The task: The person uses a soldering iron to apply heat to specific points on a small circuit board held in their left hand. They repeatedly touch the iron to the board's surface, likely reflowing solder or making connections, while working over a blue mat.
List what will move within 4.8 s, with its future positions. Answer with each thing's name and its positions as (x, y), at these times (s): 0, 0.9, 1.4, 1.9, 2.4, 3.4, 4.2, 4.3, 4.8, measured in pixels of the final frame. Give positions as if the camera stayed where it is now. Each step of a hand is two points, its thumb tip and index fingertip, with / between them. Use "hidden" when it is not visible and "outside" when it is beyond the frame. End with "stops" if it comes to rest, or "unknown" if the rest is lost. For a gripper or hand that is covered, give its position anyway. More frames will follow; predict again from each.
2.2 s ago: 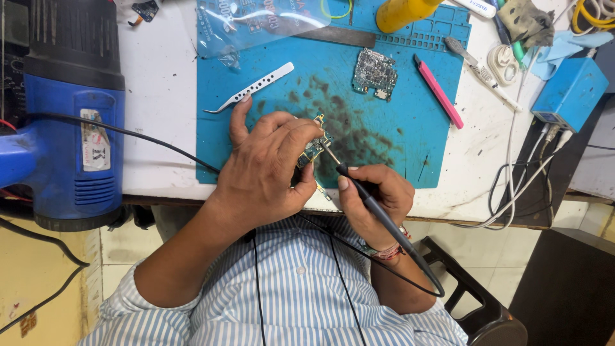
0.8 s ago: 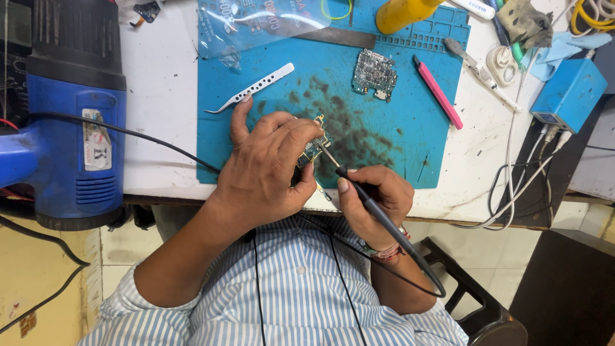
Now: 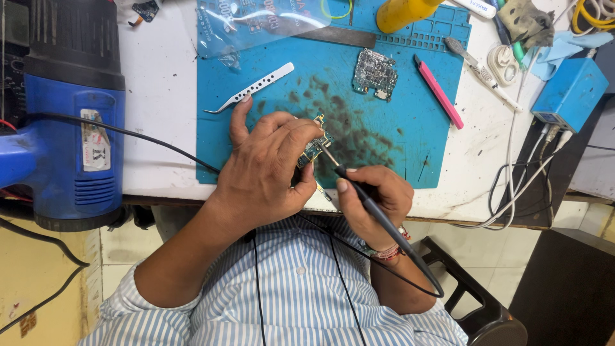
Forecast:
black soldering iron: (373, 208) (387, 215) (414, 149) stops
gold-edged circuit board with long arm: (312, 146) (309, 143) (309, 163) (324, 165) stops
white curved tweezers: (254, 87) (254, 87) (254, 87) (254, 87) (353, 201) (426, 178) (388, 174) (393, 171) (382, 159)
white and green flux tube: hidden (211, 24) (211, 24) (211, 24) (211, 24) (197, 5) (308, 134) stops
left hand: (310, 167)/(317, 130) (298, 153)/(304, 118) (305, 167)/(301, 140) (258, 121)/(235, 96) (333, 219)/(327, 210) (191, 52)/(174, 4) (285, 132)/(292, 109) (285, 130)/(292, 109) (288, 133)/(296, 112)
right hand: (344, 179)/(353, 173) (357, 183)/(363, 178) (413, 148)/(418, 129) (427, 174)/(441, 166) (350, 208)/(342, 184) (406, 167)/(425, 159) (383, 180)/(389, 159) (385, 174)/(392, 153) (370, 161)/(375, 143)

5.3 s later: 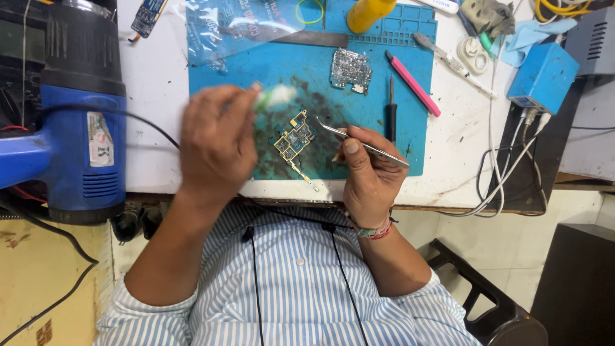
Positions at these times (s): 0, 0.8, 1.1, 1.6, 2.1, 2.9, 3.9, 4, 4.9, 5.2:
black soldering iron: (391, 133) (391, 133) (391, 133) (391, 133) (391, 133) (391, 133) (396, 153) (375, 173) (351, 201) (349, 202)
gold-edged circuit board with long arm: (295, 140) (301, 139) (294, 133) (289, 133) (288, 133) (290, 141) (289, 134) (286, 129) (283, 120) (282, 120)
white curved tweezers: (364, 146) (351, 163) (344, 162) (343, 160) (343, 163) (432, 119) (439, 121) stops
white and green flux tube: (270, 99) (196, 16) (196, 16) (196, 16) (196, 16) (196, 16) (196, 16) hidden hidden hidden
left hand: (250, 107)/(253, 82) (287, 155)/(301, 120) (298, 161)/(289, 136) (300, 162)/(290, 135) (299, 164)/(290, 134) (299, 163)/(293, 122) (294, 160)/(282, 114) stops
right hand: (350, 143)/(354, 128) (333, 162)/(336, 152) (324, 157)/(328, 149) (324, 154)/(327, 147) (322, 157)/(325, 150) (386, 154)/(409, 134) (401, 165)/(406, 147) (367, 175)/(375, 161) (329, 181)/(339, 176) (329, 181)/(340, 176)

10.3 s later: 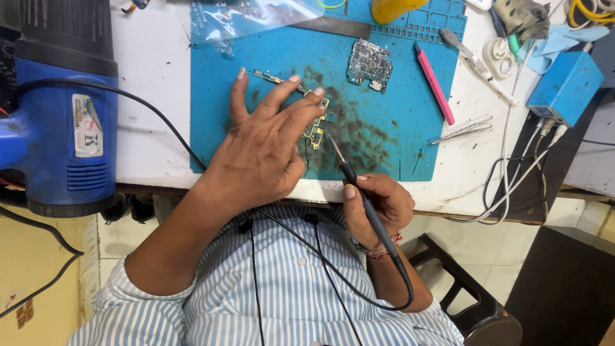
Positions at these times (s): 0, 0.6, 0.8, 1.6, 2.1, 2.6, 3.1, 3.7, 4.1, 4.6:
left hand: (293, 150)/(315, 106) (311, 160)/(300, 119) (305, 166)/(294, 123) (305, 162)/(291, 129) stops
right hand: (352, 184)/(361, 179) (351, 186)/(360, 180) (342, 185)/(353, 180) (336, 182)/(346, 178) (337, 182)/(347, 177) (343, 180)/(352, 176) (339, 181)/(350, 176) stops

